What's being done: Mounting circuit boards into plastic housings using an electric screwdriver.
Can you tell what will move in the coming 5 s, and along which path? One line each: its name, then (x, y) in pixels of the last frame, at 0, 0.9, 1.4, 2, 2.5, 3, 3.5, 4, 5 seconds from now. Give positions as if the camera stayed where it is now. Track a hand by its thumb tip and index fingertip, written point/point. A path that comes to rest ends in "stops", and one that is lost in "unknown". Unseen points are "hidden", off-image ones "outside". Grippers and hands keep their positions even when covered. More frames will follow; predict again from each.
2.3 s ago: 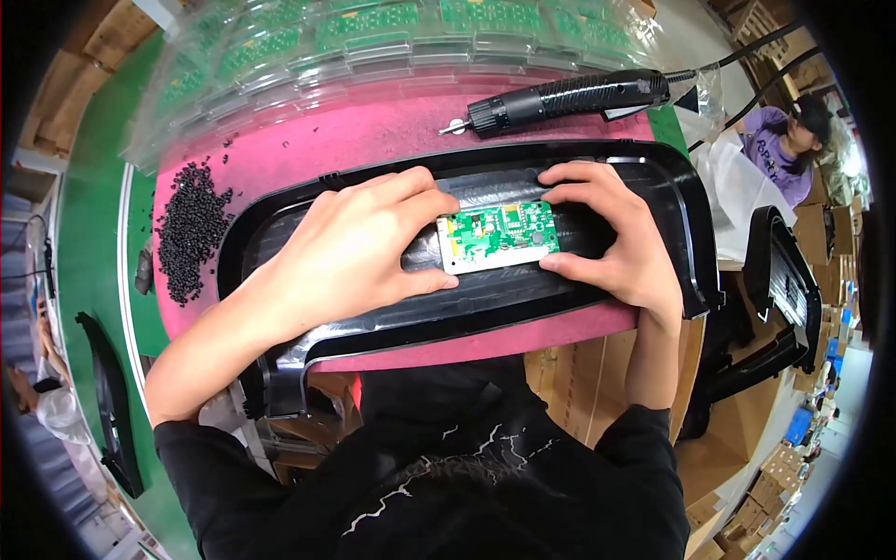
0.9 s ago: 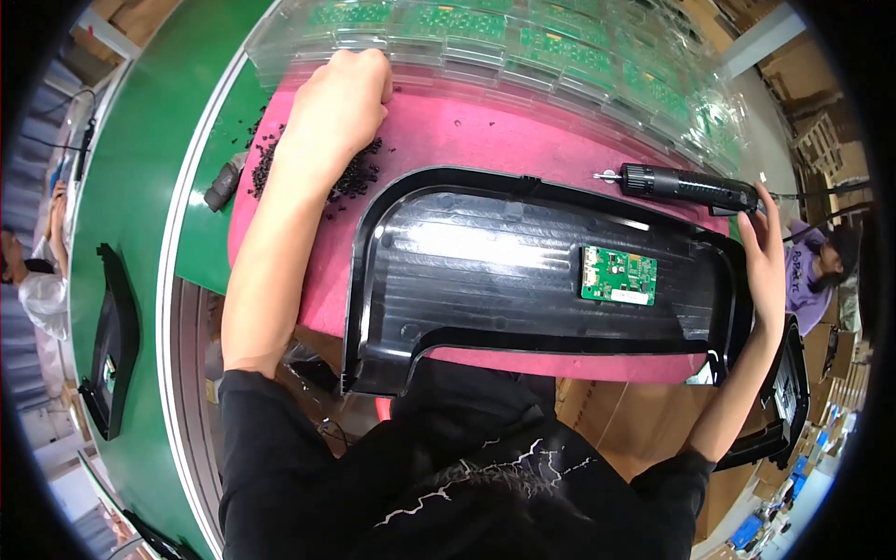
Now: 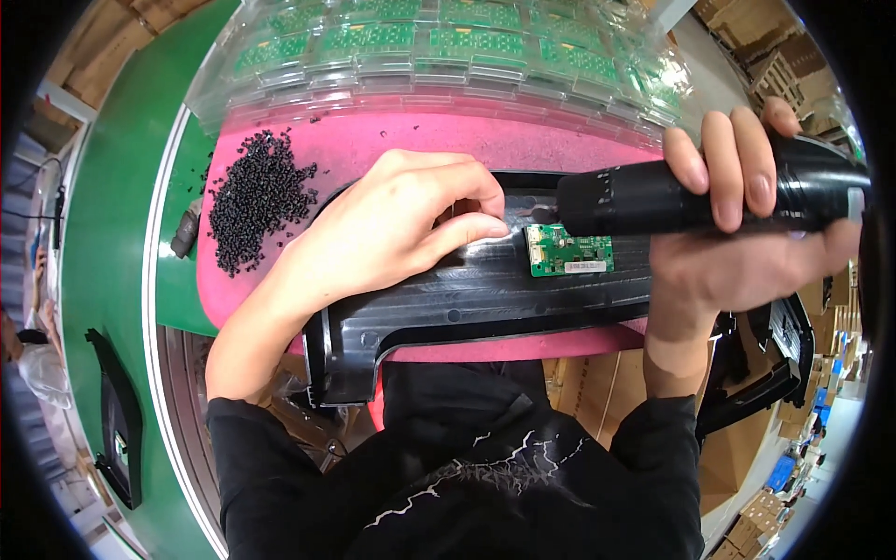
black electric screwdriver: (707, 193) (737, 242) (731, 231) (736, 205) (722, 186) (723, 207) (721, 212) (746, 247) (733, 230)
left hand: (485, 227)/(479, 206) (554, 192)/(572, 185) (585, 211)/(597, 194) (569, 212)/(572, 195) (557, 262)/(557, 238) (542, 277)/(525, 261) (529, 288)/(514, 275) (553, 253)/(554, 233) (567, 210)/(607, 166)
right hand: (857, 235)/(785, 117) (835, 332)/(815, 222) (822, 304)/(800, 205) (816, 286)/(752, 167) (798, 240)/(713, 149) (797, 229)/(706, 151) (788, 258)/(687, 182) (845, 317)/(805, 197) (839, 341)/(811, 218)

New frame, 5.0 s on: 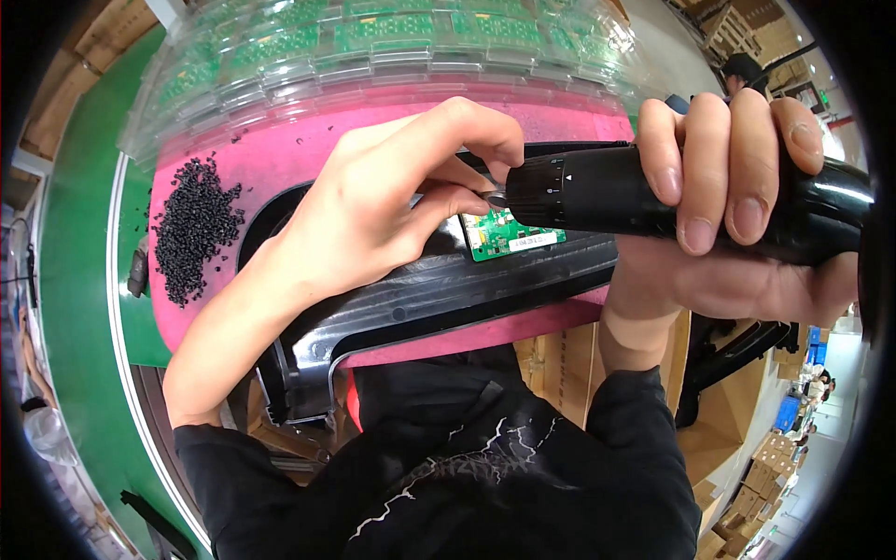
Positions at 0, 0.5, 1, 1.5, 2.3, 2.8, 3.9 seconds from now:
black electric screwdriver: (679, 199) (665, 203) (663, 175) (641, 133) (706, 222) (698, 190) (701, 244)
left hand: (474, 196)/(508, 137) (478, 207)/(493, 170) (446, 163)/(443, 141) (446, 173)/(435, 156) (474, 260)/(464, 237) (232, 191)/(231, 155) (262, 168)/(260, 140)
right hand: (843, 340)/(801, 172) (828, 301)/(773, 182) (789, 224)/(658, 111) (648, 135)/(522, 111) (827, 384)/(804, 245) (767, 209)/(696, 158) (809, 326)/(753, 214)

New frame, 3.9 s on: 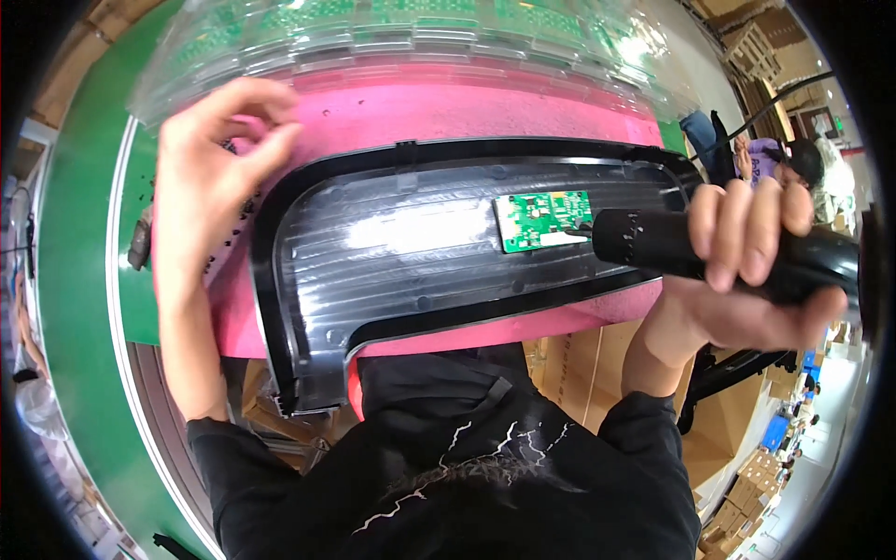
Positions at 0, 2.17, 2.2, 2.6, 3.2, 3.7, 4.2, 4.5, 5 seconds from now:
black plastic housing: (469, 238) (469, 238) (469, 238) (472, 257) (522, 74) (47, 236) (61, 348) (77, 423) (77, 423)
green circuit board: (545, 221) (545, 221) (545, 221) (553, 234) (431, 161) (122, 316) (63, 372) (80, 444) (80, 444)
black electric screwdriver: (721, 252) (673, 215) (674, 211) (639, 113) (619, 107) (602, 102) stops
black plastic housing: hidden hidden hidden hidden hidden (773, 325) (768, 376) (810, 381) (566, 290)
left hand: (293, 130)/(292, 99) (390, 226)/(402, 190) (387, 215)/(398, 178) (361, 194)/(354, 166) (178, 279)/(165, 247) (48, 359)/(48, 348) (61, 349)/(68, 342) (45, 373)/(36, 346) (300, 371)/(311, 303)
right hand: (837, 329)/(799, 221) (687, 252)/(584, 152) (671, 256)/(575, 150) (710, 78)/(679, 75) (833, 270)/(819, 295) (763, 326)/(767, 336) (737, 369)/(744, 377) (790, 385)/(803, 379) (580, 432)/(575, 432)

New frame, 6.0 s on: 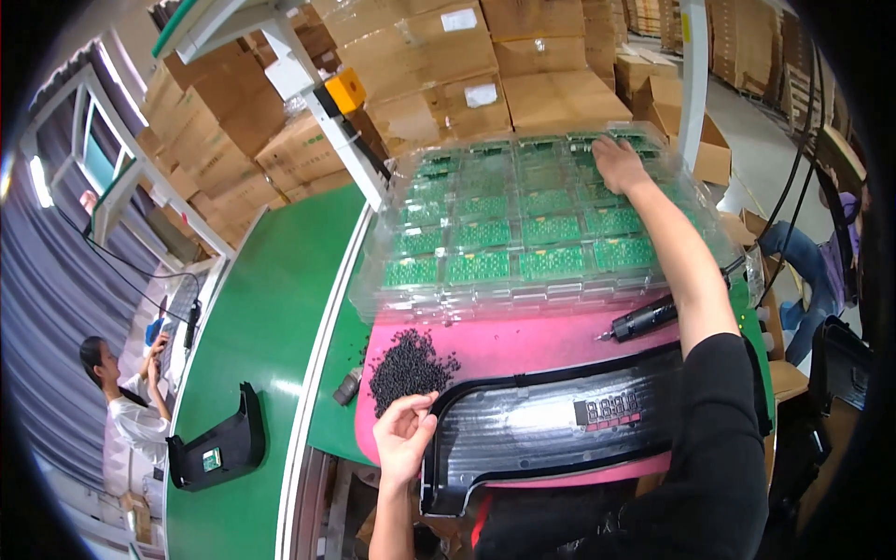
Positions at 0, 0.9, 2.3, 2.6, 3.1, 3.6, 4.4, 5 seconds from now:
black electric screwdriver: (655, 315) (655, 315) (655, 315) (655, 315) (659, 312) (629, 291) (604, 397) (657, 365)
green circuit board: hidden (592, 375) (599, 407) stops
left hand: (435, 418)/(427, 398) (561, 384)/(576, 364) (560, 425)/(572, 390) (536, 385)/(533, 366) (445, 359)/(446, 350) (464, 345)/(465, 334) (539, 401)/(540, 389) (555, 395)/(562, 388)
right hand: (609, 167)/(597, 150) (625, 396)/(630, 354) (631, 415)/(631, 382) (648, 404)/(655, 366) (688, 291)/(693, 270) (634, 276)/(610, 263) (667, 436)/(634, 370) (684, 376)/(650, 336)

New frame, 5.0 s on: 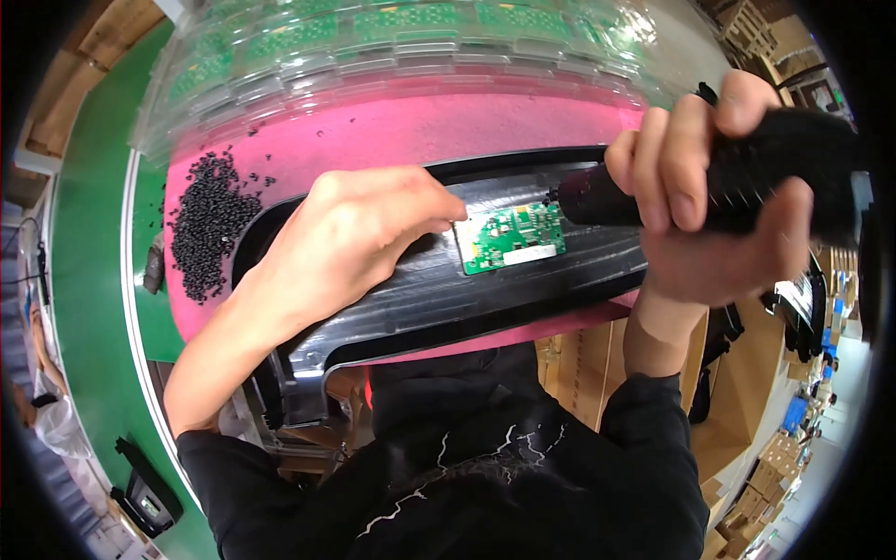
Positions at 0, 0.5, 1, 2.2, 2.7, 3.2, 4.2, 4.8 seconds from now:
black electric screwdriver: (700, 182) (683, 151) (656, 147) (546, 150) (525, 159) (572, 204) (596, 221) (568, 281)
left hand: (438, 221)/(452, 207) (418, 244)/(482, 229) (408, 246)/(470, 227) (402, 167)/(412, 162) (416, 187)/(398, 172) (424, 239)/(419, 218) (433, 205)/(425, 193) (428, 253)/(430, 237)
right hand: (823, 243)/(730, 104) (721, 144)/(659, 105) (685, 132)/(611, 68) (678, 193)/(563, 55) (530, 163)/(464, 94) (759, 245)/(626, 120) (713, 245)/(555, 150) (760, 386)/(701, 239)

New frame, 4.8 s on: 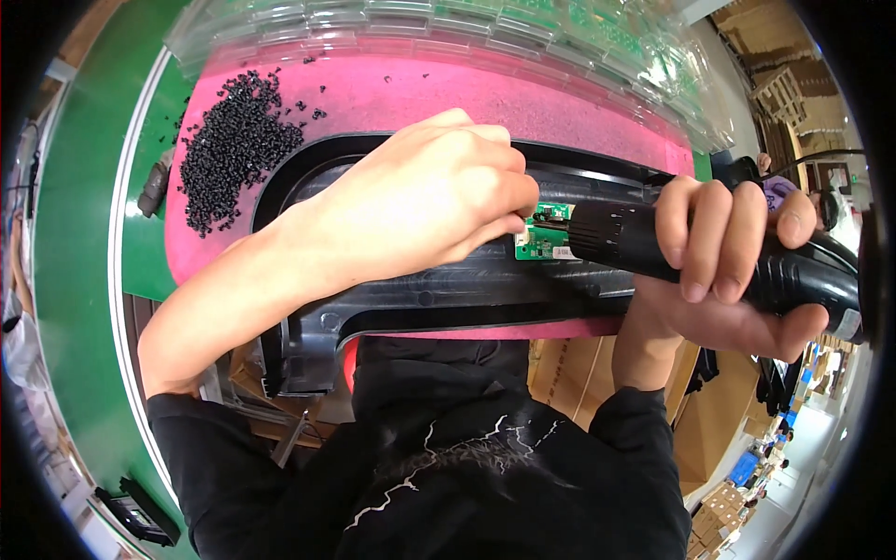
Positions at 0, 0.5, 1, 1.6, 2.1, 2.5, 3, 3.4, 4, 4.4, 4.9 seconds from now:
black electric screwdriver: (707, 255) (715, 251) (711, 258) (689, 285) (712, 287) (744, 272) (748, 242) (743, 245) (743, 244) (744, 240) (746, 235)
left hand: (508, 216)/(515, 200) (527, 225)/(536, 202) (529, 231)/(541, 206) (526, 196)/(546, 172) (516, 235)/(561, 196) (541, 227)/(585, 164) (521, 198)/(542, 175) stops
right hand: (816, 355)/(800, 240) (809, 366)/(805, 237) (809, 366)/(805, 242) (696, 412)/(657, 247) (791, 443)/(803, 279) (815, 385)/(815, 256) (799, 279)/(752, 206) (776, 267)/(734, 191) (797, 308)/(767, 219) (790, 295)/(753, 209) (786, 257)/(735, 191)

